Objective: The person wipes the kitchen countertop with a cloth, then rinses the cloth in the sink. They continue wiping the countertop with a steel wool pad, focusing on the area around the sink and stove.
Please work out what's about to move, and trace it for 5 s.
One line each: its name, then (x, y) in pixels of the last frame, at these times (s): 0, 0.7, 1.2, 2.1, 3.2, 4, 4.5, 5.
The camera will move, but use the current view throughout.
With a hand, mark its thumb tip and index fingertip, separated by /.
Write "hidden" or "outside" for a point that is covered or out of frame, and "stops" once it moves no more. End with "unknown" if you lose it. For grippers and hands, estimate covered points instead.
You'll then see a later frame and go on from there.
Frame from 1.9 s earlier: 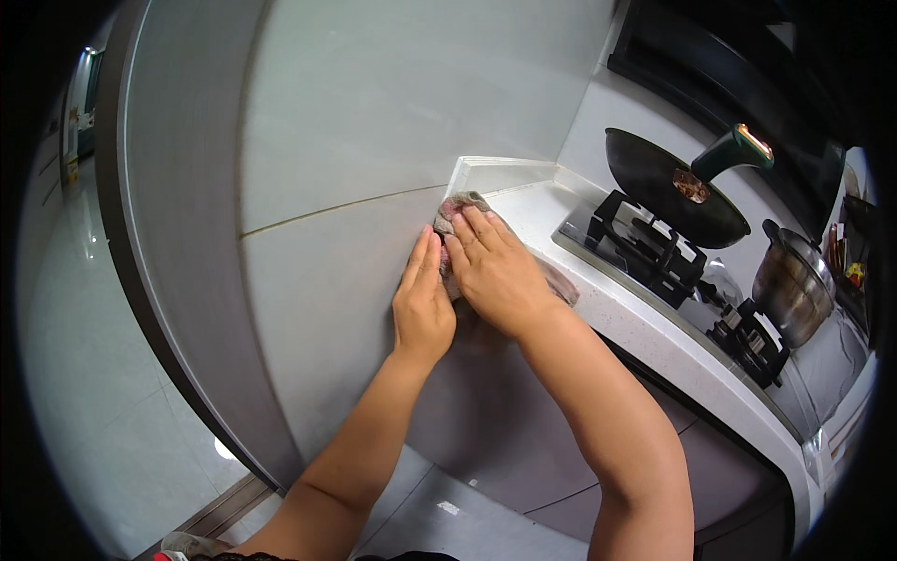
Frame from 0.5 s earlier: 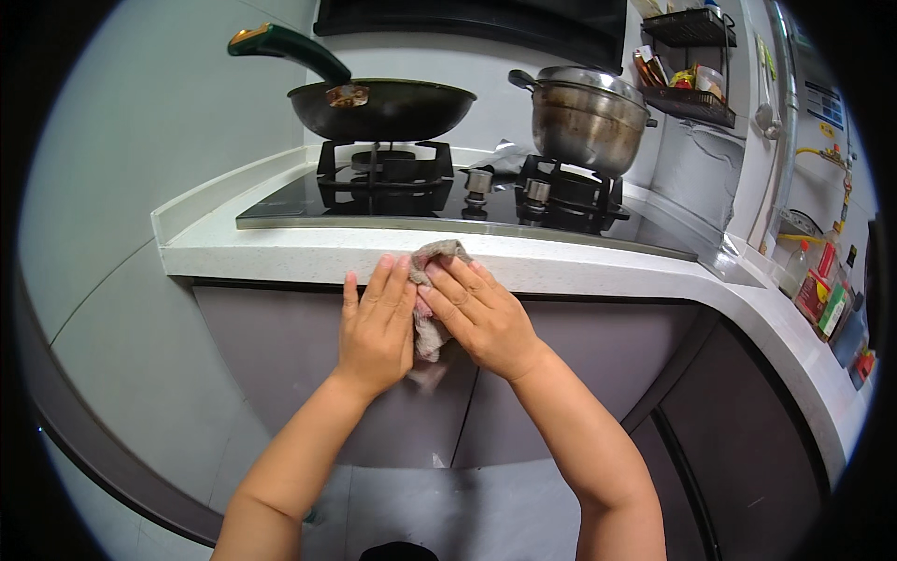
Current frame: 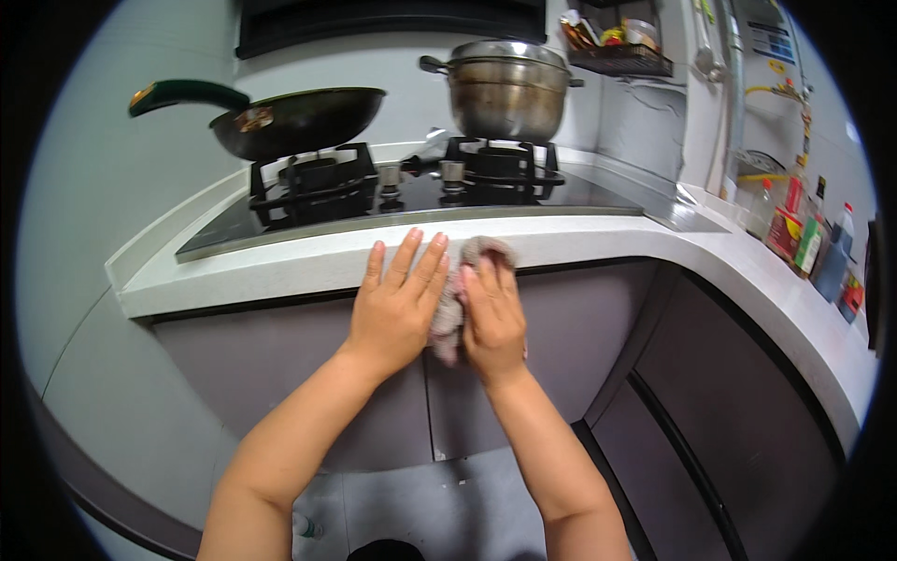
gray and pink cleaning cloth: (461, 289) (593, 275) (693, 272) (710, 268) hidden (827, 420) (834, 458) (763, 332)
left hand: (424, 294)/(441, 258) (545, 276)/(572, 246) (583, 269)/(619, 247) (628, 264)/(660, 241) (748, 325)/(774, 294) (751, 327)/(773, 295) (756, 325)/(776, 297) (729, 331)/(755, 300)
right hand: (486, 289)/(483, 265) (606, 256)/(609, 239) (681, 272)/(689, 260) (710, 286)/(717, 264) (835, 459)/(843, 438) (816, 441)/(824, 417) (820, 473)/(832, 447) (760, 361)/(766, 329)

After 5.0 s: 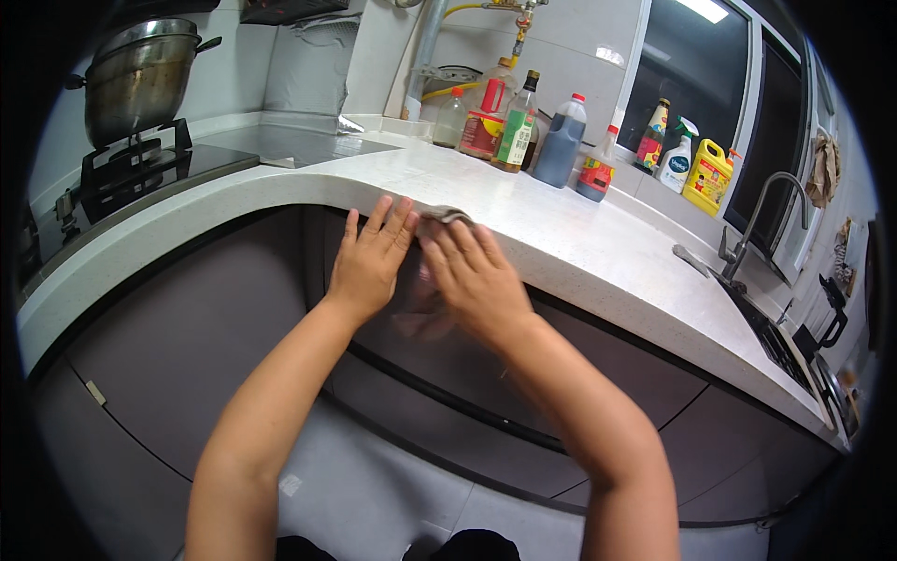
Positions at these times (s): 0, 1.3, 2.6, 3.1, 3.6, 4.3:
gray and pink cleaning cloth: (435, 245) (716, 361) (778, 407) (777, 416) (779, 427) (776, 416)
left hand: (397, 257)/(414, 213) (639, 367)/(684, 333) (717, 368)/(747, 356) (717, 370)/(750, 359) (708, 368)/(747, 358) (761, 403)/(774, 396)
right hand: (445, 278)/(438, 240) (738, 352)/(768, 371) (785, 408)/(802, 405) (785, 417)/(800, 414) (791, 424)/(806, 419) (789, 414)/(804, 408)

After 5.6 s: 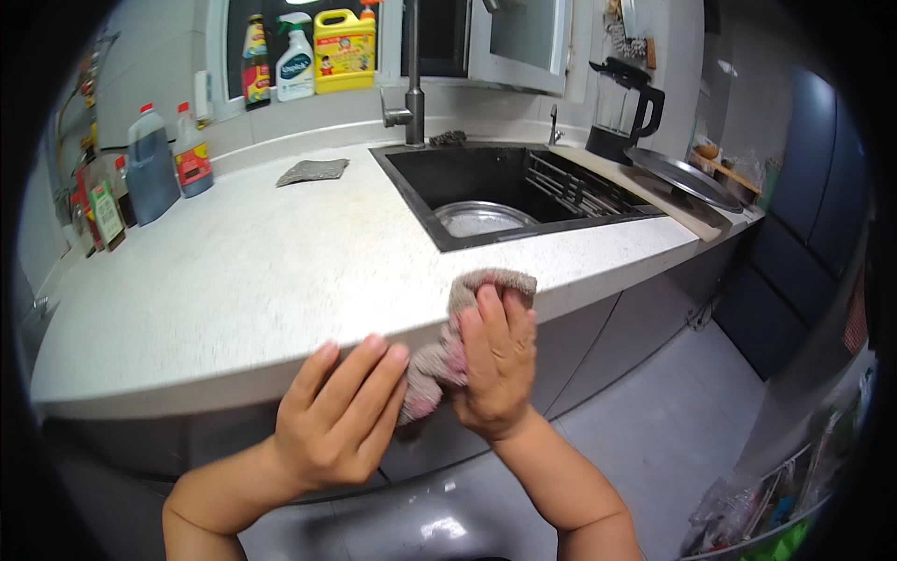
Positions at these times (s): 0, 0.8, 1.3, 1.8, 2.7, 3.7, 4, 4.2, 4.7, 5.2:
gray and pink cleaning cloth: (455, 330) (607, 319) (630, 240) (516, 221) (477, 257) (490, 279) (485, 287) (491, 249) (485, 237) (500, 278)
left hand: (394, 396)/(398, 375) (536, 378)/(538, 311) (619, 232)/(580, 244) (464, 189)/(479, 203) (436, 268)/(463, 267) (462, 267)/(458, 298) (458, 283)/(477, 298) (461, 260)/(486, 267) (471, 250)/(488, 254) (473, 268)/(474, 282)
right hand: (473, 354)/(476, 303) (629, 297)/(649, 301) (650, 218)/(639, 231) (542, 208)/(558, 205) (493, 232)/(472, 221) (496, 262)/(496, 265) (501, 280)/(487, 278) (509, 214)/(499, 217) (480, 232)/(490, 236) (497, 257)/(503, 257)

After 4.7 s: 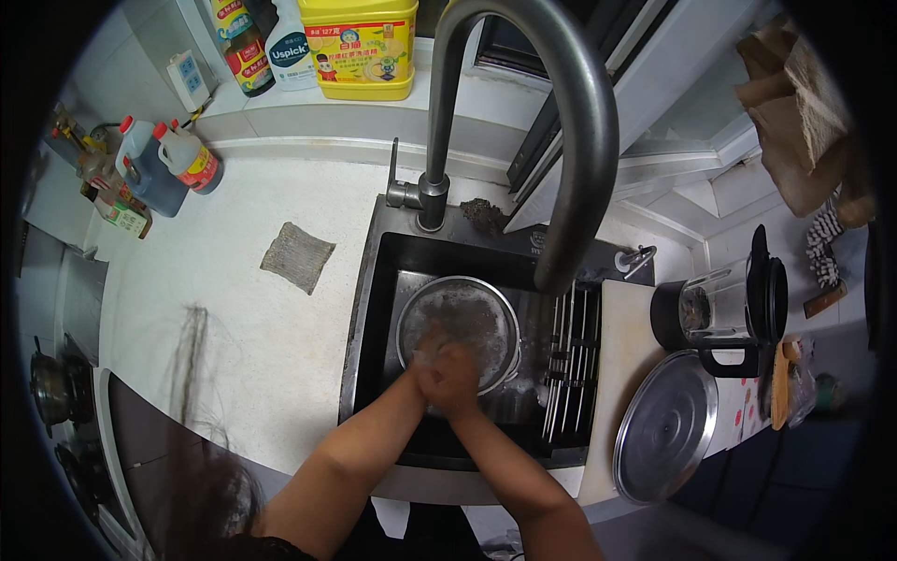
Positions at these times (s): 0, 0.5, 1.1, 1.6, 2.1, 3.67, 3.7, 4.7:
gray and pink cleaning cloth: (455, 337) (461, 354) (443, 342) (465, 336) (459, 347) (448, 342) (446, 343) (459, 360)
right hand: (431, 363)/(441, 365) (472, 336)/(480, 334) (456, 370)/(450, 350) (451, 347)/(466, 337) (472, 335)/(472, 334) (432, 356)/(435, 356) (440, 352)/(445, 351) (456, 346)/(465, 351)

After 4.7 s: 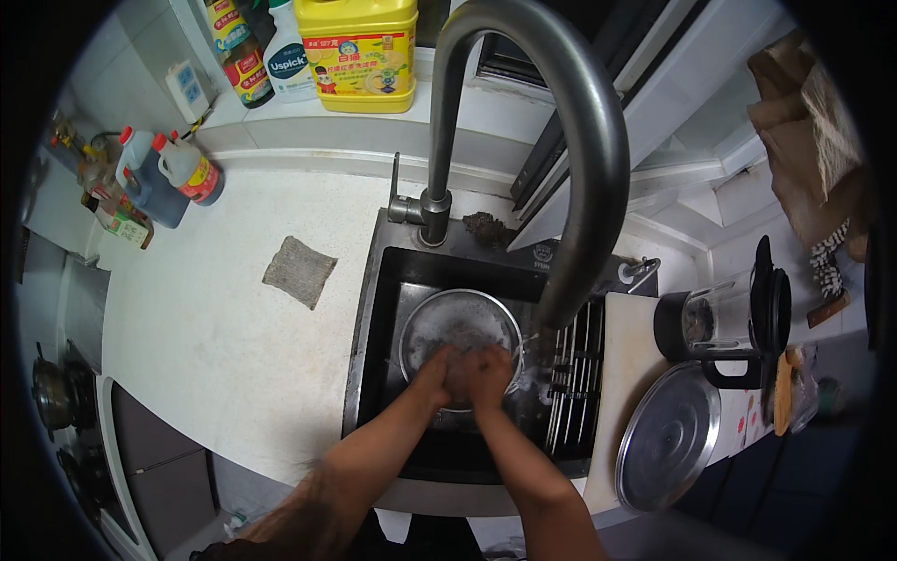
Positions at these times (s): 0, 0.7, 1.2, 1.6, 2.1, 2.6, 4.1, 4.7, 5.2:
gray and pink cleaning cloth: (460, 373) (456, 370) (444, 365) (458, 367) (451, 355) (455, 338) (463, 379) (482, 382) (465, 374)
left hand: (450, 342)/(466, 345) (439, 341)/(450, 346) (434, 332)/(452, 342) (446, 335)/(466, 343) (442, 346)/(459, 352) (430, 340)/(434, 347) (452, 348)/(462, 347) (455, 380)/(474, 350) (414, 357)/(421, 330)
right hand: (457, 360)/(466, 364) (469, 349)/(475, 352) (450, 374)/(444, 358) (454, 356)/(462, 357) (437, 368)/(441, 372) (469, 353)/(477, 335) (484, 365)/(490, 367) (500, 398)/(499, 387) (508, 372)/(518, 371)

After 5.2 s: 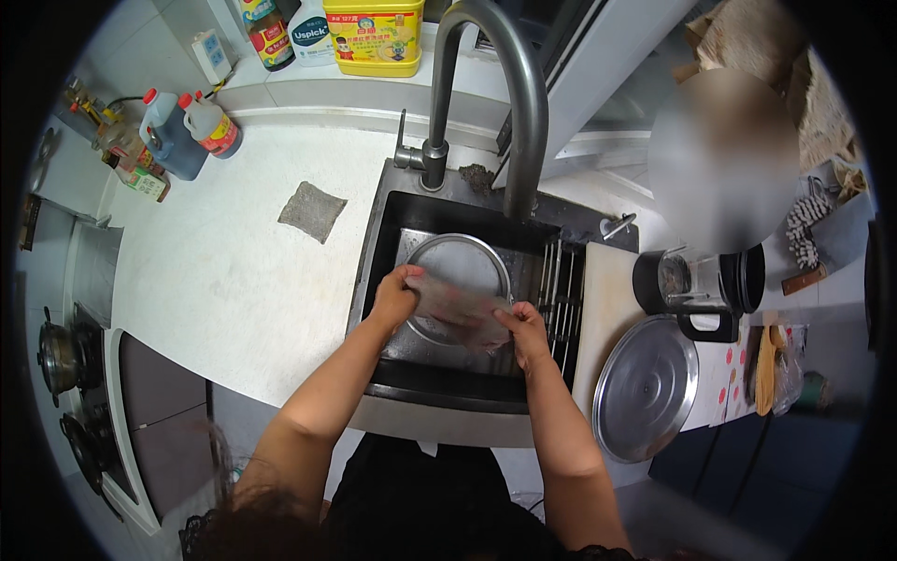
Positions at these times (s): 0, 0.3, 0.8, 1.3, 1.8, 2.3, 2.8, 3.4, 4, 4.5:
gray and pink cleaning cloth: (457, 310) (454, 289) (447, 287) (453, 307) (453, 306) (440, 303) (447, 291) (453, 320) (447, 313) (454, 333)
left hand: (411, 293)/(419, 269) (428, 317)/(440, 282) (436, 292)/(425, 283) (453, 301)/(459, 293) (450, 297)/(462, 301) (444, 300)/(456, 304) (426, 286)/(413, 294) (438, 292)/(459, 295) (450, 304)/(461, 308) (453, 302)/(461, 308)
right hand: (497, 310)/(506, 310) (465, 317)/(469, 294) (465, 299)/(473, 287) (442, 305)/(451, 309) (450, 309)/(452, 318) (434, 316)/(443, 317) (453, 308)/(460, 289) (449, 313)/(461, 302) (447, 321)/(450, 325) (456, 315)/(460, 324)

